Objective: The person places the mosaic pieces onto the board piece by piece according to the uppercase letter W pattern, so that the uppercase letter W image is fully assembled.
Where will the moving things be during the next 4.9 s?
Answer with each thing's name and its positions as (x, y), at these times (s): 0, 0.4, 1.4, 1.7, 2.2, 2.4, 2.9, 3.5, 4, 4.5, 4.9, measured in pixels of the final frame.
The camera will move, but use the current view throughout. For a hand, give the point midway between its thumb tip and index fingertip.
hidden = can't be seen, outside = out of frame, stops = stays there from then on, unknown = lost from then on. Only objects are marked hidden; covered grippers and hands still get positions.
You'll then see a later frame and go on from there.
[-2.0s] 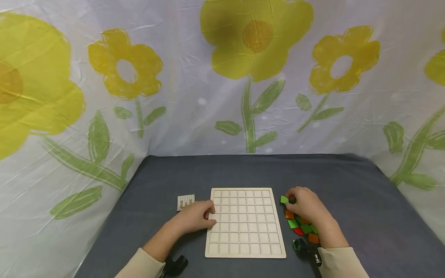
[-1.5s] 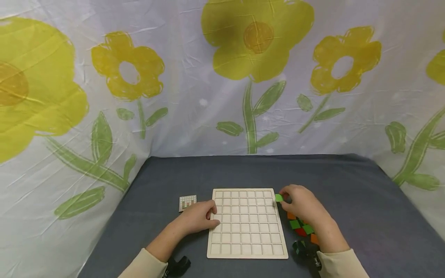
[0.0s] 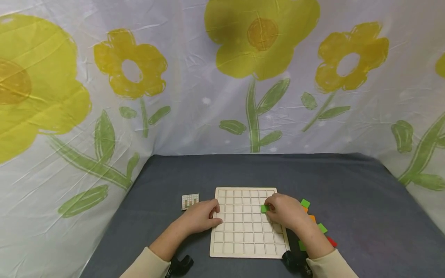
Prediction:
right hand: (260, 209) (259, 209) (264, 203) (273, 195) (294, 189) (298, 196) (297, 207) (294, 206) stops

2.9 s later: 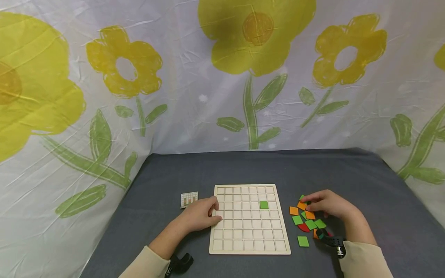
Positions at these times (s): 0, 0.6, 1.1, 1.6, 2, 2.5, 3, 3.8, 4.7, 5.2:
orange square tile: (302, 205) (300, 204) (299, 205) (298, 203) (298, 200) (295, 194) (288, 193) (274, 202) (266, 214) (265, 214)
right hand: (296, 204) (293, 202) (292, 204) (292, 203) (292, 200) (289, 193) (283, 194) (269, 202) (261, 214) (260, 213)

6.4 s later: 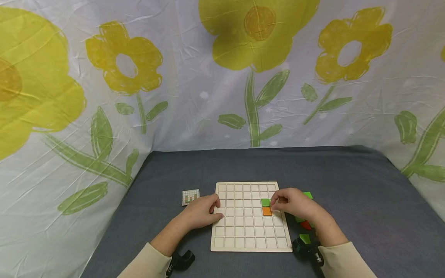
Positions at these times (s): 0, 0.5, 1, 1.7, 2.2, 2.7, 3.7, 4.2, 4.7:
green square tile: (308, 195) (308, 195) (308, 195) (307, 196) (307, 194) (294, 195) (271, 220) stops
right hand: (265, 205) (283, 192) (298, 189) (303, 195) (302, 194) (290, 195) (268, 218) stops

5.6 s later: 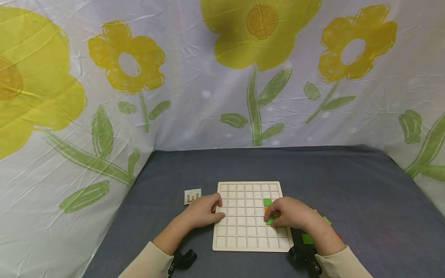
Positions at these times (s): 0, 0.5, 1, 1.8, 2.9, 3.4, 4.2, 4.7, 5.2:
red quarter-circle tile: (334, 233) (334, 233) (334, 233) (334, 235) (331, 207) (329, 201) (304, 200) (283, 215) (276, 229)
right hand: (263, 222) (268, 216) (296, 202) (328, 227) (324, 209) (322, 200) (297, 196) (278, 212) (271, 224)

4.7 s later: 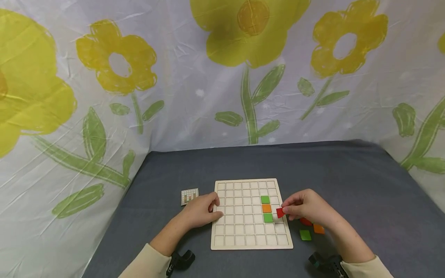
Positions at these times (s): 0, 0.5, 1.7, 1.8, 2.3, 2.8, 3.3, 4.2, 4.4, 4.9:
red quarter-circle tile: (280, 212) (273, 226) (269, 228) stops
green square tile: (319, 212) (319, 212) (319, 212) hidden hidden hidden (317, 207) (299, 196) (284, 201) (262, 214)
left hand: (215, 209) (215, 208) (215, 209) (215, 211) (227, 236) (215, 229) (210, 215) (212, 221) stops
right hand: (275, 209) (269, 222) (268, 217) (271, 212) (292, 199) (302, 205) (308, 207) (294, 198) (280, 203) (260, 215)

